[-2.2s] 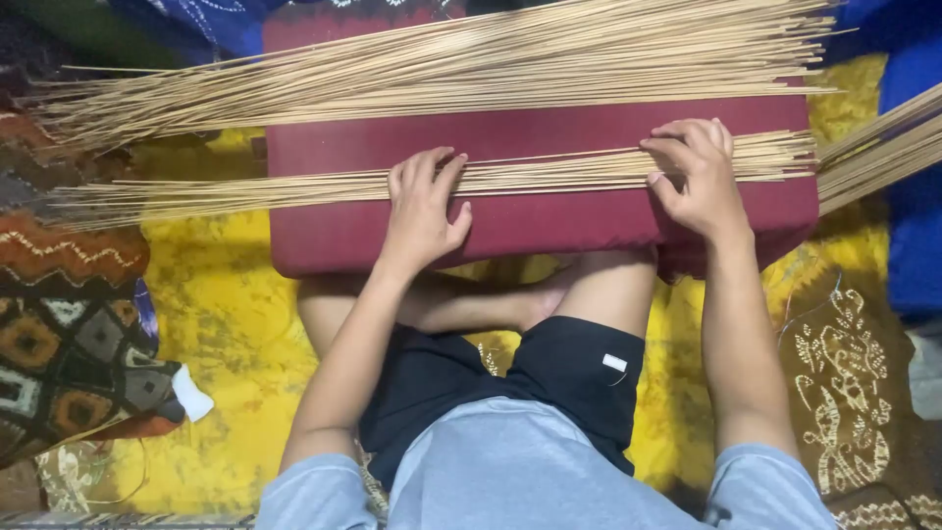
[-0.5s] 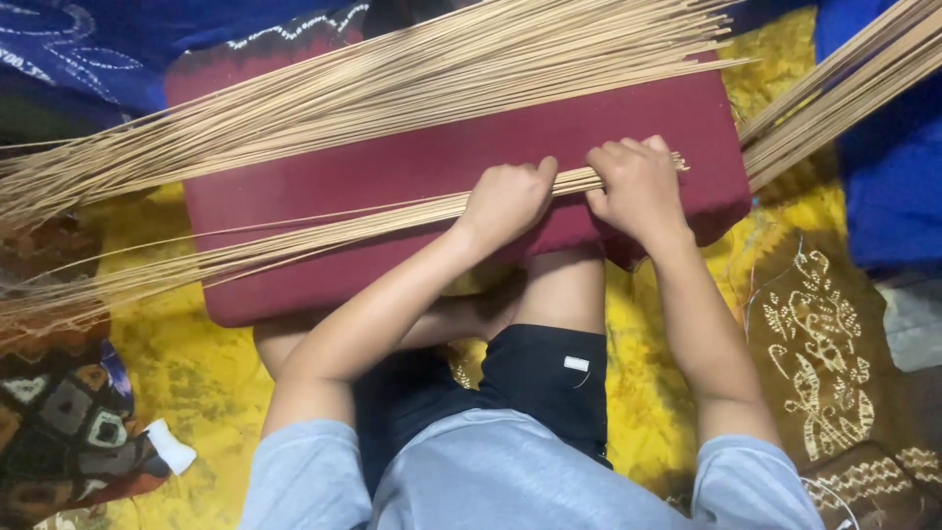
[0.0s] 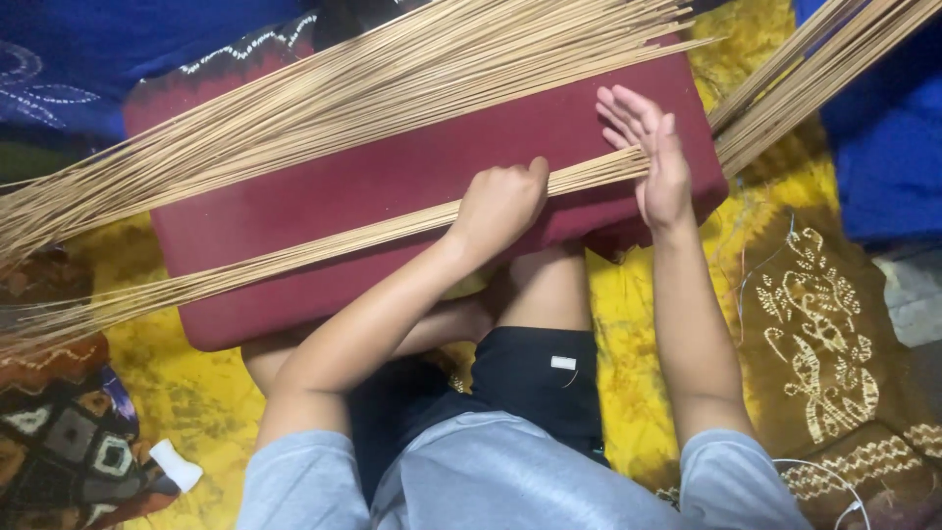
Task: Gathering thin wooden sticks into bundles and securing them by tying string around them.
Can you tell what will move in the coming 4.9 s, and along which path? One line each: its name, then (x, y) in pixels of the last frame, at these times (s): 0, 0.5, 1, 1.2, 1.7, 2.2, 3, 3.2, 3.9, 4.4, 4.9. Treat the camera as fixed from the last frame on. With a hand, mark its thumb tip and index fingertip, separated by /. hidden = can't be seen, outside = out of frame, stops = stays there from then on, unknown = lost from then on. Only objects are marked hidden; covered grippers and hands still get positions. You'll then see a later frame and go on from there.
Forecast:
small bundle of thin wooden sticks: (283, 258) (277, 265) (312, 251) (337, 239) (317, 252) (342, 240) (337, 229) (336, 224) (337, 228) (332, 227) (319, 220)
left hand: (524, 181)/(525, 192) (562, 172)/(563, 175) (517, 191)/(517, 189) (480, 198)/(480, 200) (520, 182)/(516, 189) (508, 185)/(508, 189) (370, 231)/(368, 223) (378, 233)/(372, 208) (382, 235)/(373, 204) (379, 227)/(377, 211) (381, 224)/(378, 200)
right hand: (670, 115)/(613, 89) (651, 122)/(587, 100) (649, 123)/(641, 156) (672, 99)/(638, 131) (694, 113)/(628, 96) (598, 186)/(599, 173) (595, 172)/(583, 153) (591, 177)/(582, 148) (565, 184)/(572, 145) (574, 177)/(576, 150) (577, 176)/(576, 148)

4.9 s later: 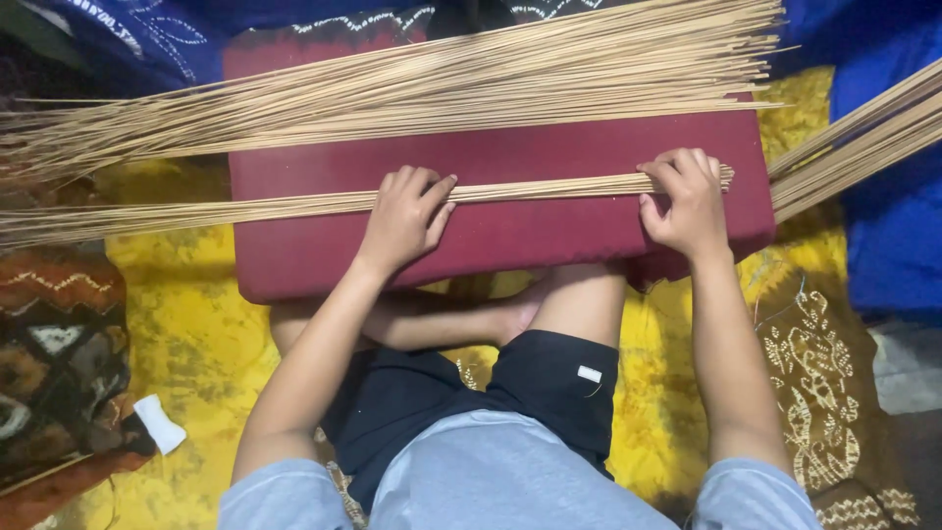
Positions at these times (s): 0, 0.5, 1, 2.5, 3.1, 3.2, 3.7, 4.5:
left hand: (452, 208)/(454, 185) (453, 212)/(452, 185) (455, 212)/(451, 184) (547, 215)/(551, 189) (734, 298)/(753, 269) (711, 296)/(698, 285) (690, 286)/(683, 271) (696, 296)/(693, 291)
right hand: (639, 199)/(643, 173) (641, 203)/(643, 170) (641, 202)/(644, 162) (672, 200)/(688, 172) (833, 248)/(841, 239) (811, 253)/(813, 246) (734, 266)/(740, 264) (834, 268)/(829, 262)

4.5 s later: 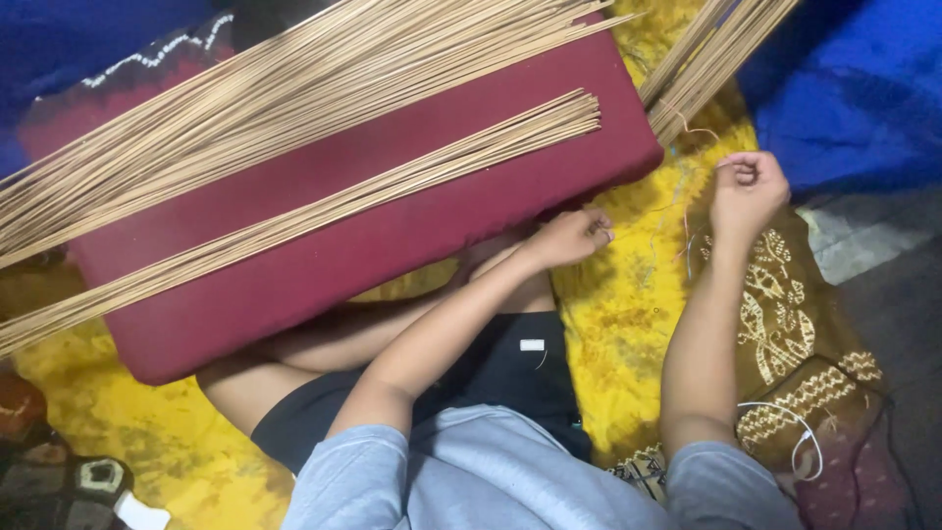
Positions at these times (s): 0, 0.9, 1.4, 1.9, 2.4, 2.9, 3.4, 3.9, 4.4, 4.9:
pink string: (715, 159) (483, 193) (442, 236) (375, 306) (384, 327) (383, 339) (380, 345) (383, 336) (391, 333) (388, 330)
left hand: (610, 234)/(609, 228) (322, 212)/(348, 229) (379, 264)/(387, 266) (308, 284)/(312, 281) (333, 300)/(334, 302) (390, 337)/(374, 331) (389, 341)/(379, 337) (379, 332)/(379, 329) (386, 333)/(386, 328) (379, 326)/(380, 320)
right hand: (733, 166)/(725, 162) (490, 193)/(484, 192) (457, 228)/(455, 227) (396, 306)/(396, 306) (410, 321)/(407, 320) (388, 324)/(386, 314) (375, 336)/(380, 336) (380, 324)/(385, 324) (390, 323)/(395, 319) (385, 319)/(391, 317)

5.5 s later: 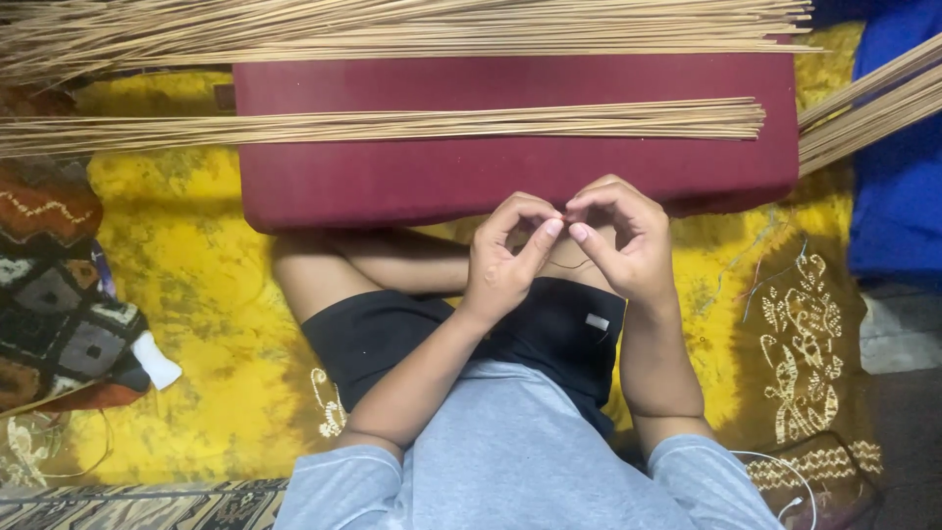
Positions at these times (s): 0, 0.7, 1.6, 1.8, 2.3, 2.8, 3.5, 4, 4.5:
small bundle of thin wooden sticks: (387, 125) (387, 125) (387, 125) (387, 125) (394, 130) (396, 130) (407, 126) (446, 115) (434, 122)
pink string: (565, 228) (524, 216) (602, 193) (636, 188) (676, 184) (687, 189) (689, 192) (641, 176) (645, 182)
left hand: (558, 220)/(562, 216) (499, 171)/(476, 151) (573, 144)/(569, 136) (578, 125)/(574, 90) (565, 127)/(584, 110) (579, 111)/(582, 111) (575, 111)/(586, 110) (597, 109)/(582, 106) (587, 110)/(598, 104)
right hand: (568, 222)/(566, 208) (527, 228)/(518, 239) (610, 198)/(591, 202) (643, 189)/(630, 197) (684, 187)/(672, 194) (696, 194)/(685, 198) (699, 199)/(688, 201) (657, 137)/(645, 134) (676, 131)/(687, 161)

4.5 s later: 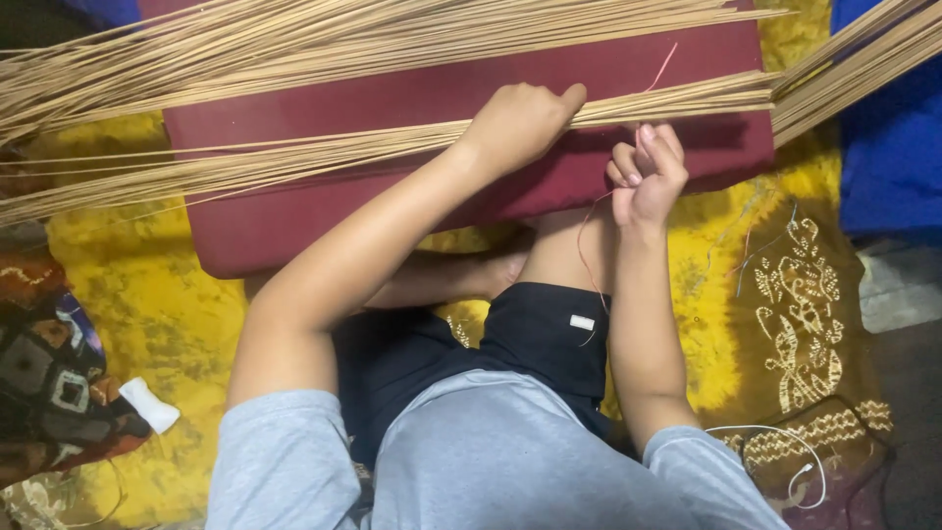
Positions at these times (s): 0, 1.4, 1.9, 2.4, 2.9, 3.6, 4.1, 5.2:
small bundle of thin wooden sticks: (395, 141) (387, 147) (365, 150) stops
pink string: (617, 185) (623, 146) (613, 138) (610, 138) (611, 139) (609, 132) stops
left hand: (548, 115)/(559, 108) (611, 125)/(636, 104) (599, 132)/(628, 100) (601, 137)/(612, 103) (603, 140)/(611, 120) (599, 130)/(622, 54) (595, 127)/(628, 99) (595, 124)/(601, 122)
right hand: (642, 130)/(657, 160) (637, 140)/(630, 138) (627, 144)/(615, 140) (623, 141)/(612, 139) (624, 143)/(613, 142) (618, 133)/(607, 133) (618, 134)/(608, 134) (626, 136)/(617, 134)

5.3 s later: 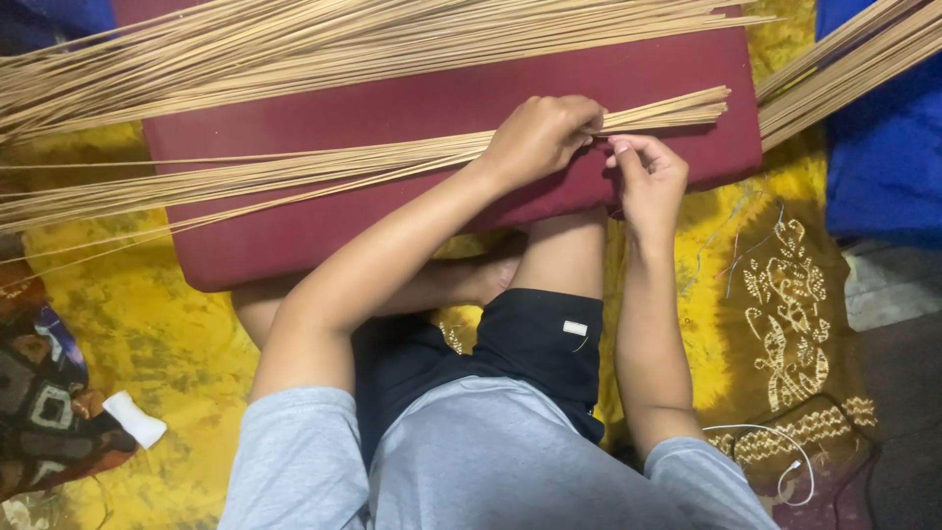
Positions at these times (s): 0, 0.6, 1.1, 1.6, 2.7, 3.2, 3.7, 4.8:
small bundle of thin wooden sticks: (355, 160) (356, 161) (348, 165) (355, 165) (388, 158) (393, 157) (388, 157) (462, 170)
pink string: (603, 138) (595, 155) (594, 152) (596, 152) (617, 112) (634, 126) (630, 137) (667, 166)
left hand: (581, 131)/(590, 133) (579, 132)/(601, 113) (553, 152)/(560, 120) (565, 127)/(565, 127) (599, 148)/(601, 108) (605, 143)/(633, 102) (601, 139)/(625, 104) (635, 187)/(669, 147)
right hand: (620, 141)/(611, 139) (602, 154)/(593, 162) (603, 149)/(591, 159) (604, 150)/(594, 167) (628, 121)/(620, 142) (622, 119)/(628, 135) (630, 151)/(614, 150) (642, 120)/(638, 118)

